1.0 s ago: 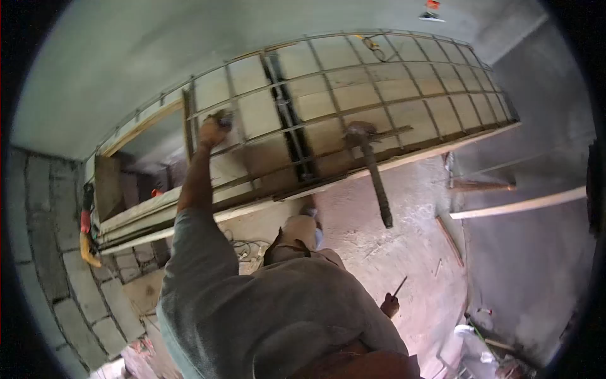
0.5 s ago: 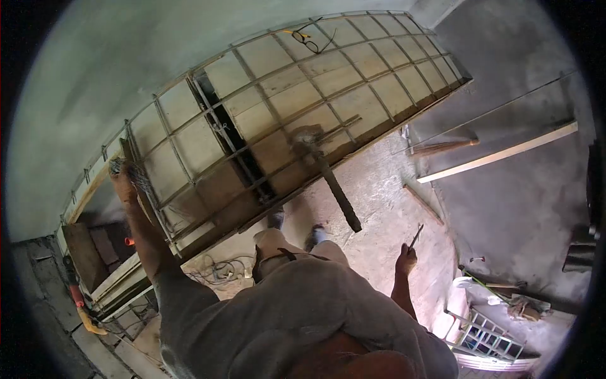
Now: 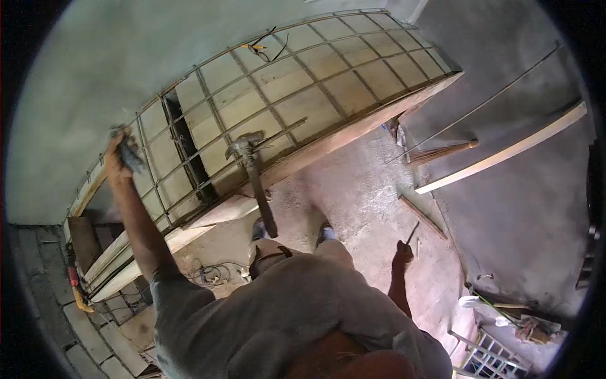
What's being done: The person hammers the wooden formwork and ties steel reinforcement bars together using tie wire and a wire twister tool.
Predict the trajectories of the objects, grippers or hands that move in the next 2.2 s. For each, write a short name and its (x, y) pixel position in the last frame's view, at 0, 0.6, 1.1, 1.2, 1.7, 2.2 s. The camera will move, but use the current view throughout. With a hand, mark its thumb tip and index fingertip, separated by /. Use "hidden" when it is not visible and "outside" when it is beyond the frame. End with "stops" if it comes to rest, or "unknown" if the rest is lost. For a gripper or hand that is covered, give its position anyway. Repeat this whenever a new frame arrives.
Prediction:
bundle of cut tie wires: (130, 154) (345, 102) (342, 98) stops
thin metal wire twister tool: (412, 234) (438, 184) (458, 159) (454, 155) (453, 135) (443, 147)
black-framed eyeglasses: (265, 49) (265, 49) (265, 49) (265, 49) (262, 54) (270, 35)
left hand: (121, 132)/(125, 127) (353, 84)/(348, 85) (318, 48)/(308, 44) (278, 37)/(263, 36) (258, 51)/(246, 59) (259, 34)/(254, 37)
right hand: (401, 239)/(399, 247) (428, 191)/(425, 197) (449, 163)/(448, 170) (445, 160)/(444, 165) (445, 143)/(446, 148) (440, 150)/(441, 157)

